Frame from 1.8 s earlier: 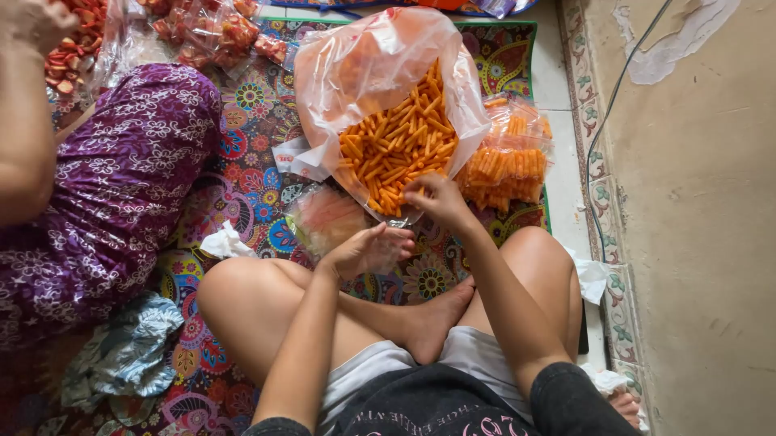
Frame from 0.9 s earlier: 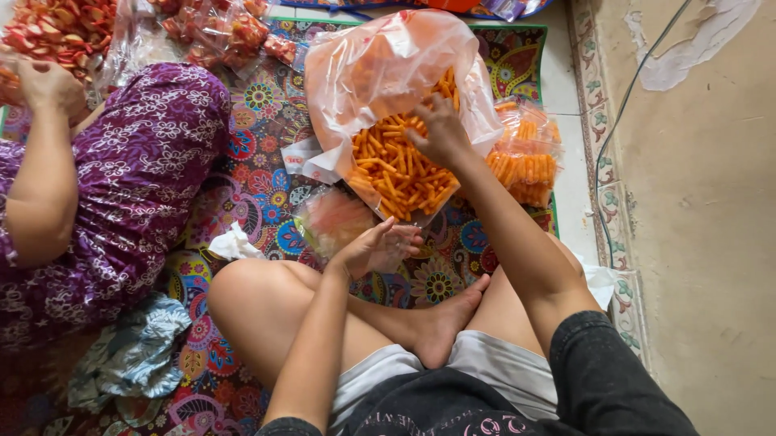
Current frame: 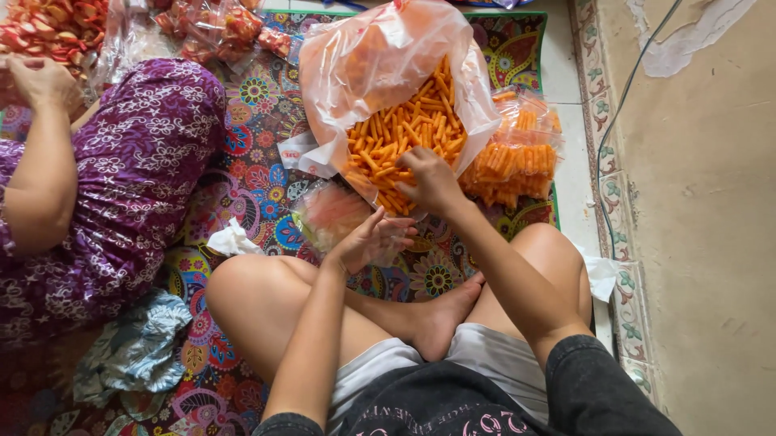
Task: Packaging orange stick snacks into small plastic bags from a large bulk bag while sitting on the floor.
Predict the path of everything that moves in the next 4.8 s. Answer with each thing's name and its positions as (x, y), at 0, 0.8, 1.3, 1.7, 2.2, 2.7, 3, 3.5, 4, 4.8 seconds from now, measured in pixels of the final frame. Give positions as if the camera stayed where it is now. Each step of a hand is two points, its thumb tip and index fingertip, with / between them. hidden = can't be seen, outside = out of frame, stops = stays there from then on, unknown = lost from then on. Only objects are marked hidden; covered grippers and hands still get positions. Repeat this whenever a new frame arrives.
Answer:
small clear zip bag: (386, 241) (384, 239) (385, 241) (382, 241) (385, 244) (390, 242) (390, 244) (395, 253) stops
pair of orange snack sticks: hidden hidden (405, 157) (414, 163) (403, 219) (398, 229) (392, 238) (395, 260) (390, 264) (385, 259)
left hand: (383, 204)/(412, 221) (373, 202)/(408, 220) (372, 202)/(409, 219) (369, 202)/(407, 218) (377, 206)/(407, 221) (383, 214)/(405, 220) (385, 211)/(407, 222) (383, 213)/(412, 232) (379, 214)/(409, 228) (386, 222)/(402, 212)
right hand: (400, 186)/(399, 167) (402, 179)/(399, 166) (407, 161)/(411, 149) (419, 165)/(419, 153) (405, 223)/(398, 207) (409, 214)/(403, 208) (406, 226)/(397, 226) (389, 239)/(386, 252) (395, 235)/(399, 248) (396, 239)/(392, 241)

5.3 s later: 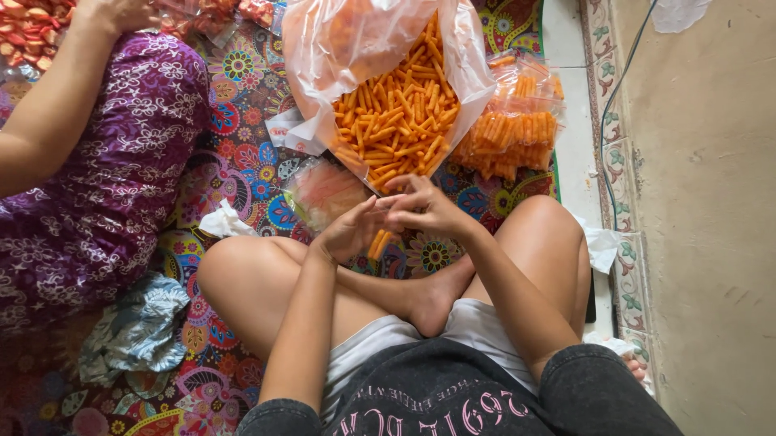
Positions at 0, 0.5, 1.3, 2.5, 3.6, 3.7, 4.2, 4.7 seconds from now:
orange snack stick: hidden hidden hidden (367, 213) (367, 234) (366, 233) hidden hidden
orange snack stick: hidden hidden hidden hidden hidden hidden (365, 211) (362, 231)
left hand: (372, 194)/(400, 193) (371, 191)/(401, 201) (360, 185)/(396, 195) (356, 181)/(392, 191) stops
right hand: (389, 219)/(386, 222) (395, 171)/(397, 170) (396, 166)/(399, 163) (382, 181)/(378, 194) (392, 151)/(391, 146) (396, 146)/(398, 142) (374, 199)/(372, 194) (375, 181)/(370, 194)

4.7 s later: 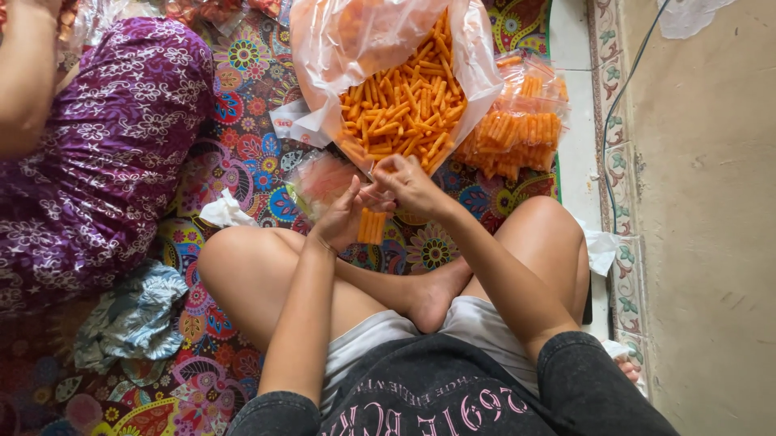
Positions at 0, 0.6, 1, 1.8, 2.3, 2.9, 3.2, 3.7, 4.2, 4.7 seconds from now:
orange snack stick: hidden hidden (376, 192) (357, 225) (358, 218) hidden hidden hidden hidden hidden
orange snack stick: hidden hidden hidden hidden hidden hidden (382, 163) (361, 195) (362, 200) (368, 204)
right hand: (377, 175)/(372, 188) (396, 127)/(396, 122) (387, 183)/(384, 174) (359, 207)/(355, 204) (411, 140)/(427, 146) (403, 138)/(415, 145) (393, 156)/(391, 150) (371, 184)/(370, 178) (369, 187)/(373, 182) (375, 191)/(381, 187)

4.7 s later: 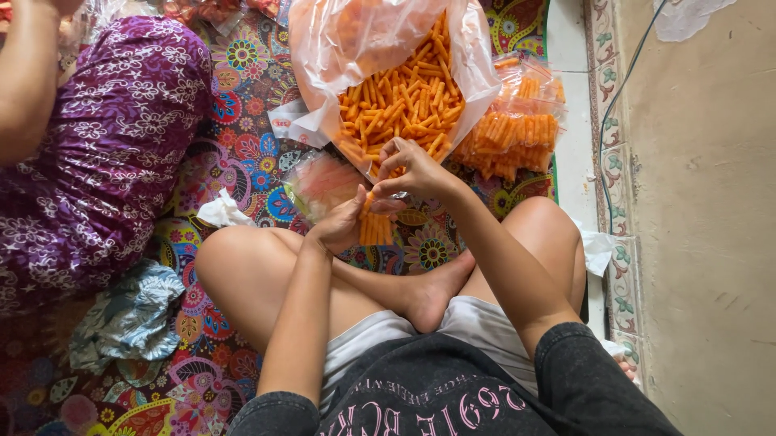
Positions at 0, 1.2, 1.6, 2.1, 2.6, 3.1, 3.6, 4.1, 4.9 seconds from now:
orange snack stick: (367, 203) (388, 207) hidden hidden hidden hidden hidden hidden hidden
orange snack stick: hidden hidden hidden hidden hidden hidden (403, 141) (373, 203) hidden
left hand: (360, 182)/(392, 193) (373, 188)/(400, 194) (366, 186)/(391, 180) (357, 177)/(380, 167) (352, 180)/(391, 193) (353, 174)/(392, 188) (347, 171)/(394, 186) (353, 177)/(391, 197) (348, 174)/(395, 186)
right hand: (374, 191)/(380, 187) (393, 193)/(396, 186) (383, 206)/(386, 204) (372, 215)/(374, 203) (386, 203)/(381, 208) (378, 165)/(375, 152) (391, 156)/(390, 138) (376, 191)/(375, 188) (418, 128)/(413, 126)

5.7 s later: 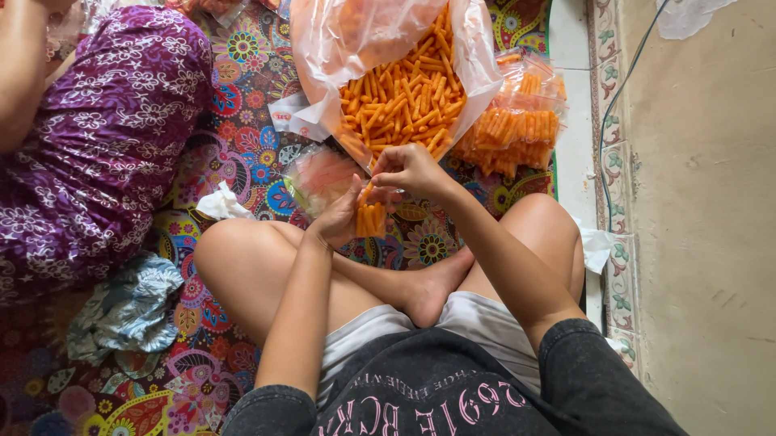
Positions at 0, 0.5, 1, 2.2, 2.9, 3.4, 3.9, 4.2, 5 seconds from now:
left hand: (354, 172)/(392, 192) (354, 169)/(392, 195) (353, 172)/(394, 192) (346, 165)/(389, 191) (355, 171)/(391, 194) (350, 174)/(388, 186) (353, 173)/(383, 186) (353, 171)/(383, 187) (381, 196)/(385, 185)
right hand: (373, 186)/(373, 178) (374, 194)/(372, 190) (367, 179)/(369, 196) (368, 183)/(367, 179) (370, 190)/(369, 187) (367, 203)/(362, 193) (372, 198)/(370, 180) (372, 195)/(367, 182) (381, 193)/(383, 188)

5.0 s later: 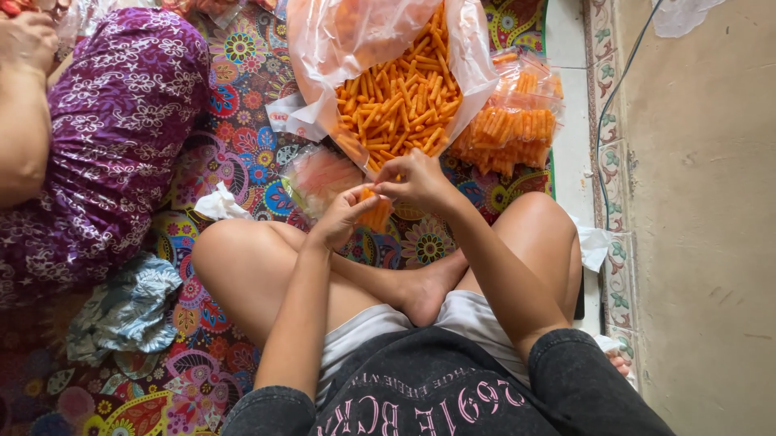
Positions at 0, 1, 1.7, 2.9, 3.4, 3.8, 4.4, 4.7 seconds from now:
small clear zip bag: (373, 211) (378, 208) (397, 203) (519, 126) stops
small clear zip bag: hidden hidden hidden (327, 180) (327, 180) (330, 183) (382, 220) (391, 218)
left hand: (380, 196)/(384, 185) (390, 197)/(384, 195) (367, 180)/(373, 182) (343, 191)/(326, 174) (342, 186)/(333, 185) (341, 190)/(339, 177) (389, 210)/(389, 205) (394, 211)/(389, 199)
right hand: (379, 193)/(381, 188) (389, 206)/(389, 201) (406, 192)/(405, 187) (499, 152)/(513, 129) (499, 157)/(508, 137) (499, 157)/(506, 138) (396, 209)/(398, 207) (407, 209)/(407, 210)

